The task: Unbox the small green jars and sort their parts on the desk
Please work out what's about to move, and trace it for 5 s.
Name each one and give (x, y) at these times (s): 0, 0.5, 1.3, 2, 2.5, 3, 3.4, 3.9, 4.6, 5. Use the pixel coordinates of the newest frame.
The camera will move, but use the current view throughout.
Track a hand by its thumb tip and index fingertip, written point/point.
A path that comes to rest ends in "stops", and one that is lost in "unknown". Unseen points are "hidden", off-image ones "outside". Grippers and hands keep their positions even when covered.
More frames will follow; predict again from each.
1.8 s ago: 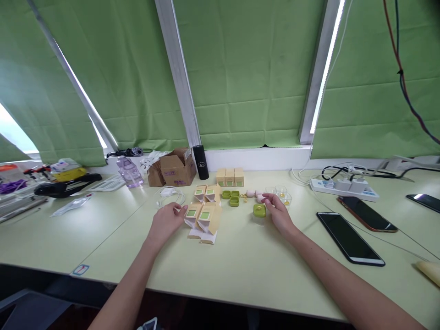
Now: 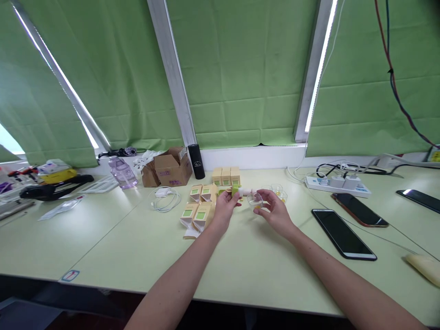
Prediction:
small green jar base: (235, 192) (235, 193) (235, 192) (236, 193) (237, 194) (238, 194) (238, 194) (238, 194) (241, 199) (239, 201)
clear plastic jar cover: (258, 206) (256, 202) (257, 194) (277, 197) (274, 199) (272, 199) stops
left hand: (241, 193)/(238, 191) (241, 193)/(241, 195) (239, 192)/(241, 195) (240, 193)/(242, 197) (241, 193)/(243, 197) (242, 193)/(244, 197) (242, 193)/(244, 198) (242, 193)/(244, 198) (239, 190)/(246, 200) (234, 187)/(245, 206)
right hand: (254, 208)/(257, 194) (256, 208)/(257, 194) (261, 201)/(264, 197) (273, 196)/(270, 195) (274, 202)/(270, 203) (273, 202)/(271, 196) (273, 201)/(274, 191) (273, 200)/(277, 191) (257, 203)/(250, 190) (247, 202)/(240, 192)

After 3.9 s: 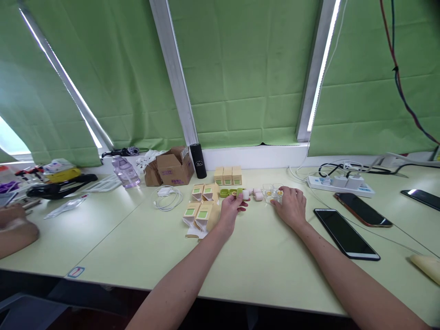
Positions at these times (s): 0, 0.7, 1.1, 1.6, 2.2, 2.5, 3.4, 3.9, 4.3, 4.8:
small green jar base: (240, 193) (243, 199) (241, 200) (247, 198) (251, 198) (252, 198) (249, 200) stops
left hand: (244, 192)/(246, 197) (241, 190)/(248, 199) (236, 187)/(247, 205) (240, 192)/(240, 193) (247, 196)/(247, 191) (249, 199)/(247, 191) (250, 198)/(249, 193) (249, 200)/(251, 194) (247, 201)/(252, 195) (244, 201)/(250, 196)
right hand: (275, 199)/(279, 190) (259, 202)/(252, 190) (249, 201)/(242, 192) (252, 197)/(252, 192) (250, 202)/(254, 190) (251, 203)/(255, 189) (252, 203)/(247, 193) stops

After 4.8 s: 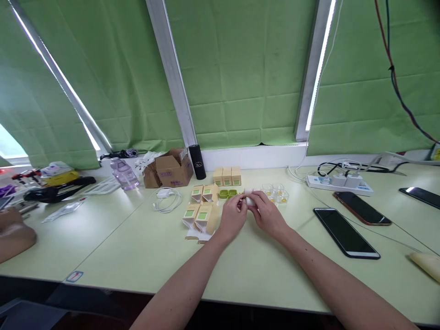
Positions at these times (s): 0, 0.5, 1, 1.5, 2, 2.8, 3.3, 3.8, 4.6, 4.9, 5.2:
small green jar base: (247, 203) (246, 200) (246, 199) (246, 199) (247, 199) (238, 195) stops
small white round jar insert: (250, 201) (252, 199) (252, 198) (252, 198) (252, 198) (264, 192) (263, 191) (262, 194) (253, 193) (249, 195) (248, 197)
left hand: (244, 201)/(249, 196) (251, 205)/(248, 194) (250, 203)/(247, 194) (249, 202)/(247, 193) (249, 202)/(246, 194) (239, 193)/(236, 188) (239, 193)/(236, 188) (240, 194)/(236, 188) (237, 192)/(234, 187) stops
right hand: (251, 205)/(244, 196) (250, 203)/(248, 196) (250, 201)/(249, 195) (251, 200)/(249, 196) (252, 199)/(249, 195) (269, 189)/(260, 190) (265, 190)/(262, 188) (259, 196)/(260, 189) (257, 197)/(251, 187) (255, 197)/(247, 186) (255, 199)/(248, 186)

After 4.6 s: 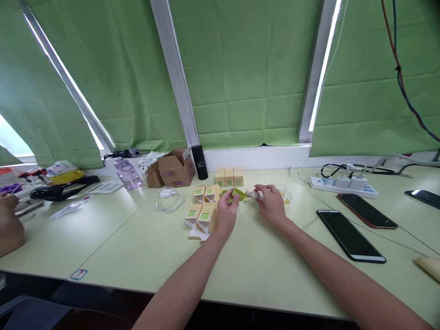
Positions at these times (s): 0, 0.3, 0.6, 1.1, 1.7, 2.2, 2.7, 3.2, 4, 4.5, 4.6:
small green jar base: (239, 194) (239, 195) (240, 195) (240, 194) (248, 198) (252, 202) (255, 201) stops
left hand: (240, 192)/(237, 188) (239, 192)/(236, 188) (239, 192)/(236, 188) (240, 193)/(236, 188) (250, 202)/(244, 194) (257, 209)/(249, 199) (258, 205)/(253, 200) (252, 202)/(249, 199) (250, 206)/(250, 200) stops
right hand: (260, 198)/(254, 188) (258, 198)/(250, 186) (258, 199)/(250, 186) (257, 200)/(252, 186) (251, 210)/(253, 199) (255, 209)/(257, 196) (257, 207)/(258, 196) (256, 208)/(259, 197) (255, 209)/(256, 197) stops

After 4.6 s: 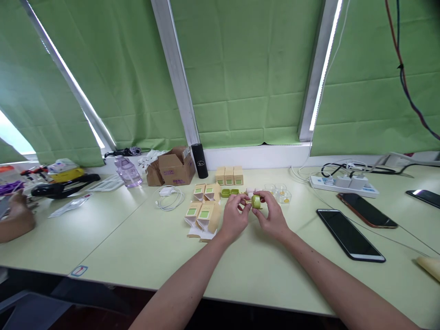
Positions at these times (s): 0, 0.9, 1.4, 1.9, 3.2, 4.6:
right hand: (255, 208)/(253, 195) (254, 210)/(253, 197) (253, 207)/(251, 194) (256, 206)/(255, 190) (260, 203)/(254, 203) (260, 203)/(257, 207)

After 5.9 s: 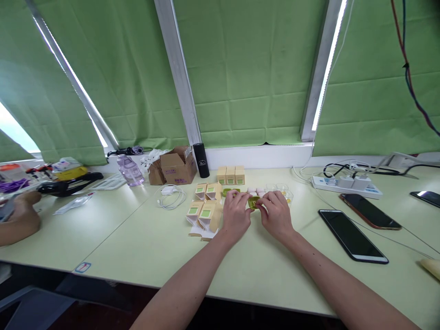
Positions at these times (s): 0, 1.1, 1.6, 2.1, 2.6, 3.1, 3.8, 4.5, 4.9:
small green jar base: (254, 202) (245, 197) (233, 190) (232, 189) (233, 189) (239, 189) (228, 183) (227, 198) (227, 198)
tiny gold metal part: hidden (254, 203) (247, 195) stops
left hand: (251, 207)/(254, 196) (244, 202)/(244, 191) (236, 193)/(230, 185) (235, 192)/(228, 185) (235, 191)/(230, 185) (236, 190)/(237, 194) (227, 188)/(228, 188) (223, 199)/(223, 205) (219, 200)/(222, 205)
right hand: (261, 203)/(257, 206) (260, 203)/(257, 205) (252, 197)/(249, 200) (246, 196)/(244, 198) (250, 192)/(247, 195) (257, 213)/(253, 215) stops

